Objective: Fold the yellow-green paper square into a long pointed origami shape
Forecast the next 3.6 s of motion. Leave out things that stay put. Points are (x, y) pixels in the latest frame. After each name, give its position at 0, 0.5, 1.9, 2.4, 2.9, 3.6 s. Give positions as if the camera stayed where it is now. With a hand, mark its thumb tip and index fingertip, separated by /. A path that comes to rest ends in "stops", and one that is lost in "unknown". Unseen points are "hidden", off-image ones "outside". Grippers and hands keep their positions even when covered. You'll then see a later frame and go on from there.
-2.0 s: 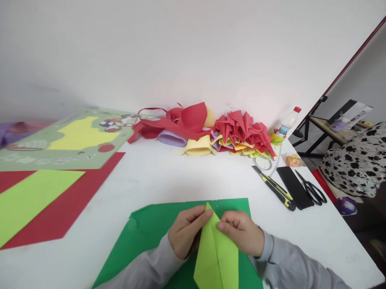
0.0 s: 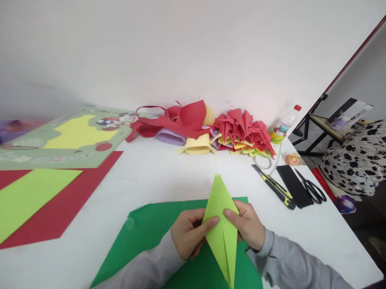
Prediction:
yellow-green folded origami paper: (221, 226) (222, 220) (219, 205) (206, 208) (191, 195) (210, 207)
left hand: (221, 215)/(217, 228) (217, 209)/(202, 230) (218, 214)/(211, 230) (218, 210)/(209, 227) (204, 196)/(202, 194) (208, 217)/(210, 208)
right hand: (225, 210)/(221, 218) (227, 207)/(221, 214) (226, 209)/(220, 209) (215, 223)/(215, 235) (206, 241)/(216, 248) (221, 219)/(223, 222)

